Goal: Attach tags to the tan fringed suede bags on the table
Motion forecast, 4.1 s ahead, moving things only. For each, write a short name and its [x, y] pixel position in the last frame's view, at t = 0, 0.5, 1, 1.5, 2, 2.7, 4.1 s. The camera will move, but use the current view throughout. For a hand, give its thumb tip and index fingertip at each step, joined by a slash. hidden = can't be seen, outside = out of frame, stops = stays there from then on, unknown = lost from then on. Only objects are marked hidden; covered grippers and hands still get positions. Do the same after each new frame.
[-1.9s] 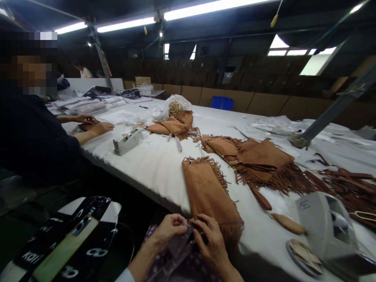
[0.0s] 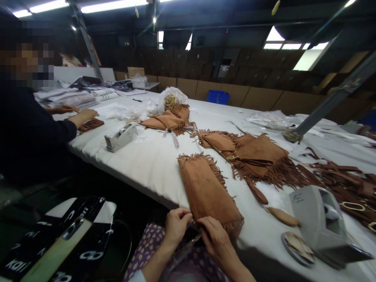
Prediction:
left hand: [193, 213]/[193, 214] [192, 219]/[191, 224] unknown
right hand: [203, 227]/[197, 221] [192, 227]/[194, 223] [195, 227]/[194, 226] [203, 218]/[196, 212] [193, 219]/[190, 216] [195, 224]/[192, 224] [198, 231]/[192, 223]

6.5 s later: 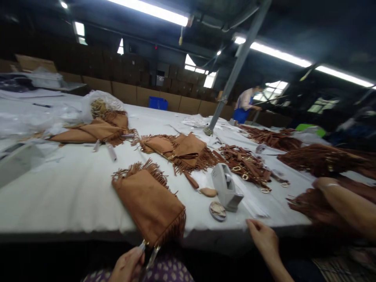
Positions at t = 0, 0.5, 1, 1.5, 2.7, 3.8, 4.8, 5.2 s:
tan fringed suede bag: hidden [149, 200] [150, 198] [148, 199] [144, 198] [142, 199] [144, 195] [143, 193]
clear plastic tassel sleeve: hidden [139, 248] [138, 250] [135, 249] [131, 247] [127, 250] [133, 245] [131, 245]
right hand: [247, 217]/[246, 221] [149, 245]/[150, 254] [140, 239]/[142, 253] [142, 243]/[141, 249] [138, 236]/[135, 237] [129, 242]/[128, 252] [138, 236]/[141, 242] [131, 241]/[134, 244]

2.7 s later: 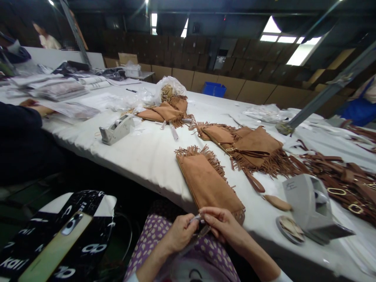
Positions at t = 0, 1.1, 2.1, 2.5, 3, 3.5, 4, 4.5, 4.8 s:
left hand: [198, 218]/[195, 230] [187, 207]/[197, 229] [196, 212]/[197, 228] [196, 214]/[197, 227] [196, 214]/[196, 227] [197, 216]/[199, 226] [196, 220]/[196, 226] stops
right hand: [204, 214]/[197, 213] [197, 216]/[194, 222] [205, 214]/[204, 220] [200, 216]/[198, 219] [200, 216]/[197, 218] [201, 215]/[197, 217] [199, 212]/[200, 216] [200, 192]/[188, 190] [203, 216]/[197, 211]

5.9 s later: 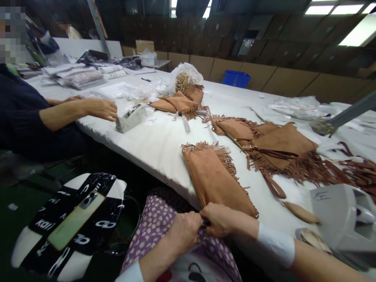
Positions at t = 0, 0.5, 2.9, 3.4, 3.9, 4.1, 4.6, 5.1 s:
tan fringed suede bag: [217, 179] [217, 182] hidden hidden [217, 191] [218, 189] [217, 187] [216, 185]
right hand: [209, 229]/[206, 226] [211, 228]/[203, 221] outside unknown

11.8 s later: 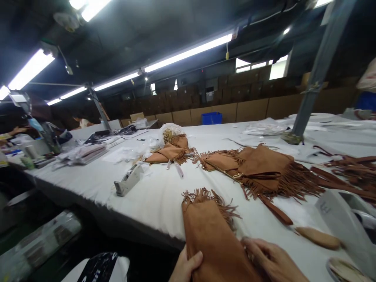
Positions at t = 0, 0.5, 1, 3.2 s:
tan fringed suede bag: [214, 243] [169, 144] [163, 149] hidden
clear plastic tassel sleeve: hidden [157, 172] [168, 156] hidden
left hand: [200, 252]/[204, 240] [158, 140]/[152, 137] [187, 190]/[184, 185] unknown

